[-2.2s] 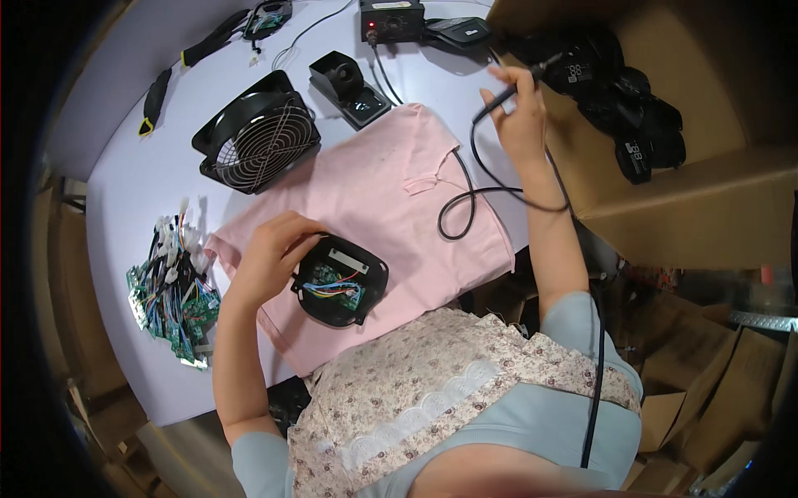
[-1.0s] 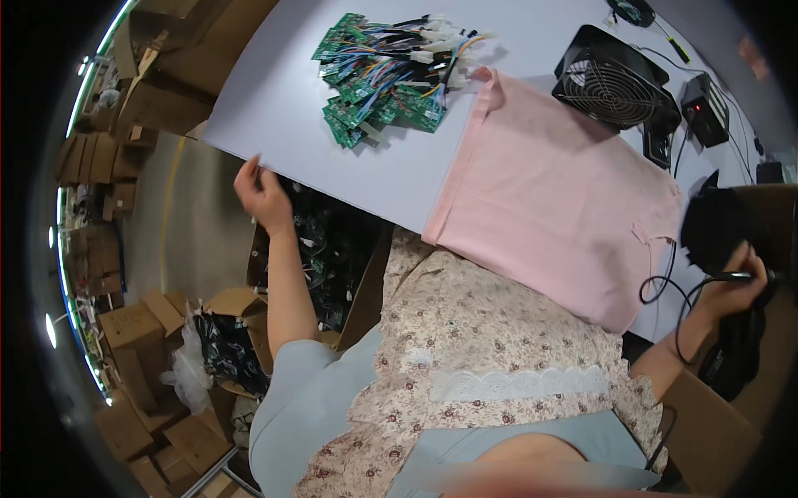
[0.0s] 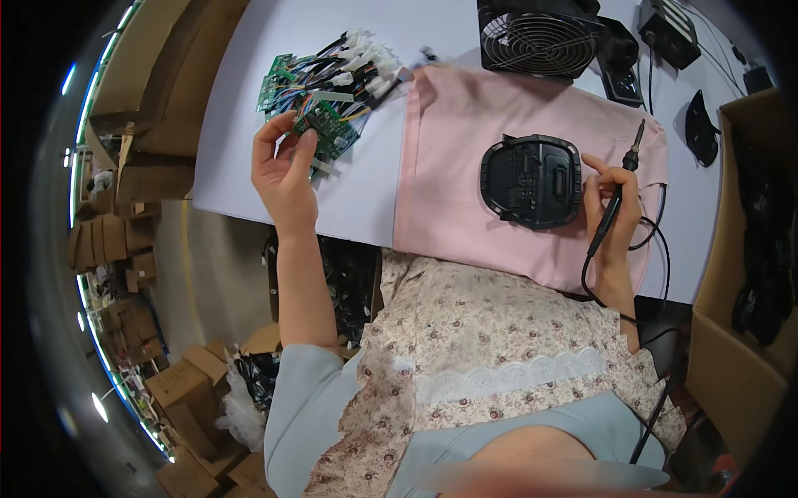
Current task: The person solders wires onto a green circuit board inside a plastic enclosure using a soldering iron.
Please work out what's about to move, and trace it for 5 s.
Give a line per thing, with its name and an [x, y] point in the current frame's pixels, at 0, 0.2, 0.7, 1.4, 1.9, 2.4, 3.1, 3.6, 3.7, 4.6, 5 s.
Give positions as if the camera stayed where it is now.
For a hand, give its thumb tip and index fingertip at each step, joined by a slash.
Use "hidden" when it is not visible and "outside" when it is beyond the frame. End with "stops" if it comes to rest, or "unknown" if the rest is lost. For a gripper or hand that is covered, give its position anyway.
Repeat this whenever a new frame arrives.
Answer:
soldering iron: [620, 189] [637, 183] [583, 186] [560, 198] [567, 204] [562, 206] [561, 215] [640, 214] [645, 206] [618, 189] [611, 195]
green circuit board with wires: [325, 131] [402, 151] [487, 213] [490, 233] [491, 233] [490, 235] [484, 243] [464, 242] [456, 236] [531, 191] [517, 195]
left hand: [312, 135]/[290, 116] [378, 148]/[365, 117] [479, 195]/[487, 173] [468, 230]/[478, 199] [468, 263]/[499, 229] [467, 263]/[504, 229] [465, 268]/[497, 234] [456, 268]/[475, 238] [455, 263]/[468, 233] [519, 238]/[541, 171] [504, 234]/[526, 179]
right hand: [591, 175]/[600, 177] [597, 166]/[614, 166] [532, 207]/[557, 197] [525, 221]/[531, 207] [531, 227]/[543, 212] [530, 228]/[542, 216] [522, 240]/[532, 226] [594, 206]/[611, 209] [604, 192]/[619, 195] [565, 200]/[597, 189] [563, 204]/[587, 199]

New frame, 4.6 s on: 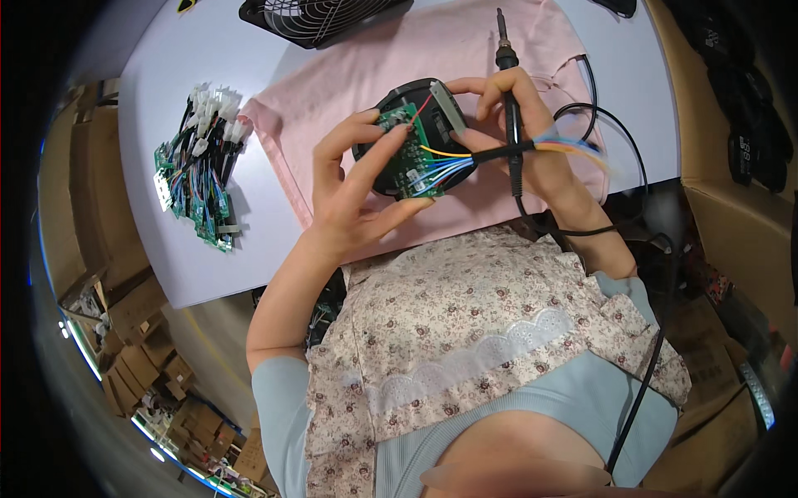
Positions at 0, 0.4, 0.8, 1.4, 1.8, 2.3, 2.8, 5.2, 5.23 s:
soldering iron: [511, 93] [507, 103] [506, 108] [506, 107] [506, 104] [505, 105] [506, 101] [472, 71] [473, 72]
left hand: [425, 201]/[400, 128] [414, 200]/[401, 138] [413, 198]/[403, 136] [412, 190]/[398, 131] [405, 188]/[398, 132] [401, 189]/[400, 135] [412, 190]/[407, 144] [415, 171]/[416, 137] [415, 171]/[416, 136]
right hand: [454, 136]/[485, 106] [457, 140]/[478, 123] [458, 141]/[473, 123] [457, 139]/[468, 116] [463, 135]/[461, 110] [456, 140]/[458, 110] [461, 136]/[470, 102] [445, 115]/[425, 104] [444, 114]/[429, 105]

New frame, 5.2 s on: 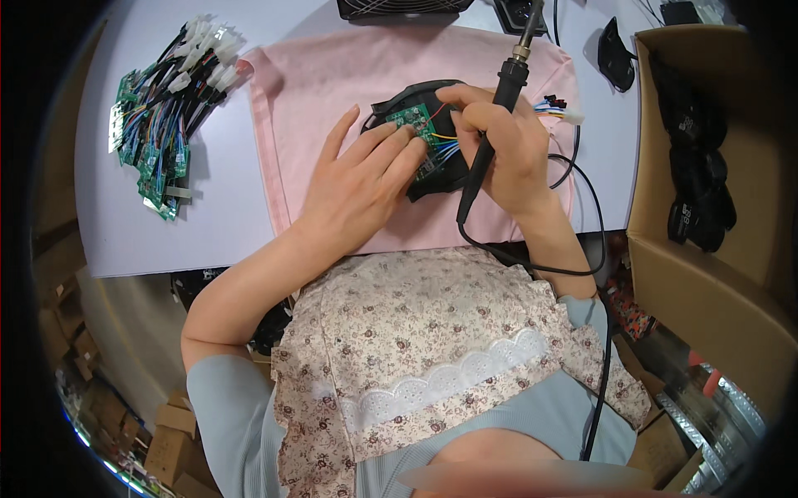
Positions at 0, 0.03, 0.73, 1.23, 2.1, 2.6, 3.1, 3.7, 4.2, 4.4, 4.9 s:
soldering iron: [504, 100] [504, 101] [569, 147] [587, 158] [571, 246] [519, 217] [522, 211] [518, 211] stops
left hand: [401, 175]/[417, 142] [401, 175]/[417, 141] [390, 195]/[415, 163] [386, 201]/[419, 170] [395, 200]/[416, 177] [397, 200]/[418, 177] stops
right hand: [459, 130]/[454, 114] [458, 128]/[457, 116] [488, 172]/[528, 169] [553, 199]/[557, 172] [569, 253]/[589, 230] [490, 204]/[519, 197] [504, 200]/[528, 196] [497, 192]/[525, 200] [500, 188]/[525, 200] [498, 191]/[524, 201] [493, 200]/[520, 204]

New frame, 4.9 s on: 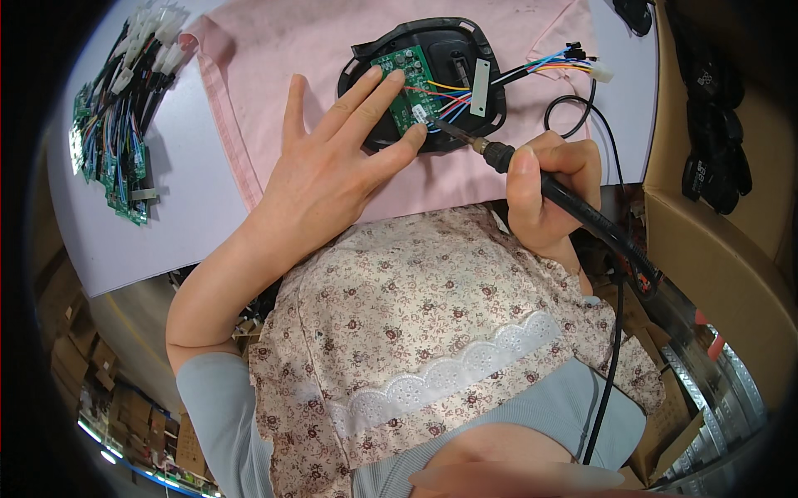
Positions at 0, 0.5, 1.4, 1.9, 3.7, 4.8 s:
soldering iron: [529, 173] [529, 173] [534, 171] [514, 155] [512, 146] [586, 95]
right hand: [502, 156]/[535, 159] [501, 157]/[536, 161] [510, 154]/[542, 160] [484, 135]/[518, 142] [484, 124]/[515, 135] [579, 61]/[596, 88]

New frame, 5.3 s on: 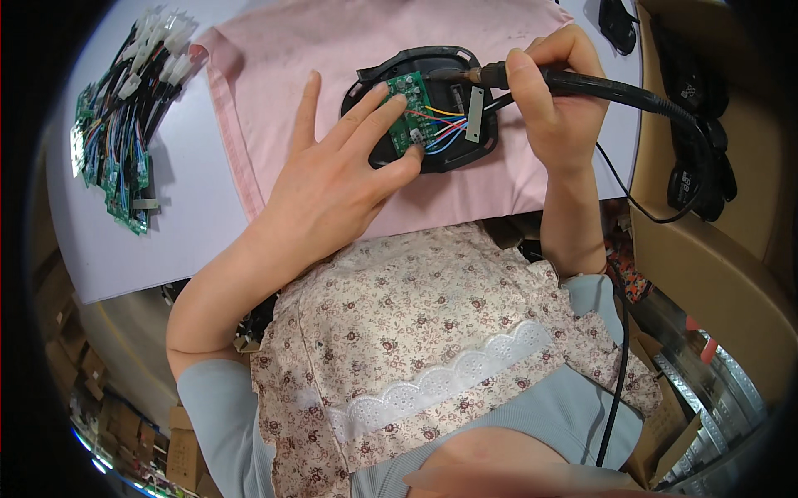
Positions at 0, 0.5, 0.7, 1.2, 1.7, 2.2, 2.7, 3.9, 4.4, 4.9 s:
soldering iron: [530, 78] [525, 80] [526, 79] [528, 80] [527, 81] [527, 83] [598, 123] [658, 177] [479, 80] [507, 97]
black plastic enclosure: [421, 110] [422, 110] [422, 110] [422, 110] [422, 110] [422, 110] [419, 108] [417, 107] [392, 111] [404, 116]
green circuit board with wires: [408, 113] [407, 113] [407, 113] [407, 113] [407, 113] [407, 113] [405, 111] [397, 101] [381, 113] [385, 115]
left hand: [387, 176]/[411, 154] [384, 178]/[408, 157] [383, 179]/[408, 155] [381, 180]/[409, 156] [380, 179]/[410, 154] [379, 181]/[410, 154] [381, 181]/[409, 151] [406, 101]/[388, 77] [349, 100]/[247, 56] [383, 105]/[387, 86]
right hand: [510, 57]/[531, 69] [501, 59]/[526, 70] [501, 58]/[524, 68] [505, 58]/[527, 69] [505, 61]/[528, 74] [504, 64]/[530, 77] [576, 140]/[578, 90] [602, 153]/[629, 145] [432, 86]/[446, 72] [439, 116]/[477, 95]

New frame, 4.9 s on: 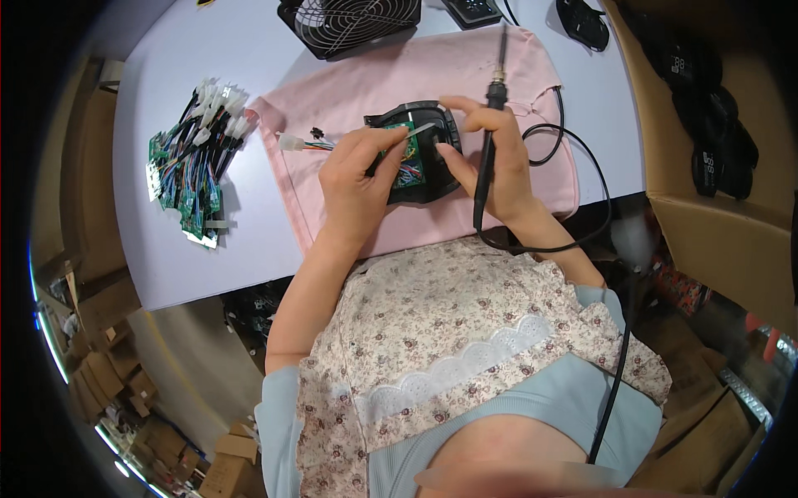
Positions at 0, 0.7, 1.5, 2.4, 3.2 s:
soldering iron: [493, 121] [498, 133] [524, 98] [522, 132] [519, 131]
green circuit board with wires: [401, 154] [396, 148] [388, 138] stops
left hand: [399, 147]/[399, 132] [433, 174]/[433, 157] [432, 192]/[431, 145] [442, 190]/[434, 156] [441, 187]/[435, 154]
right hand: [444, 148]/[464, 125] [450, 150]/[474, 129] [493, 99]/[493, 78] [509, 119]/[526, 124] [509, 119]/[523, 123]

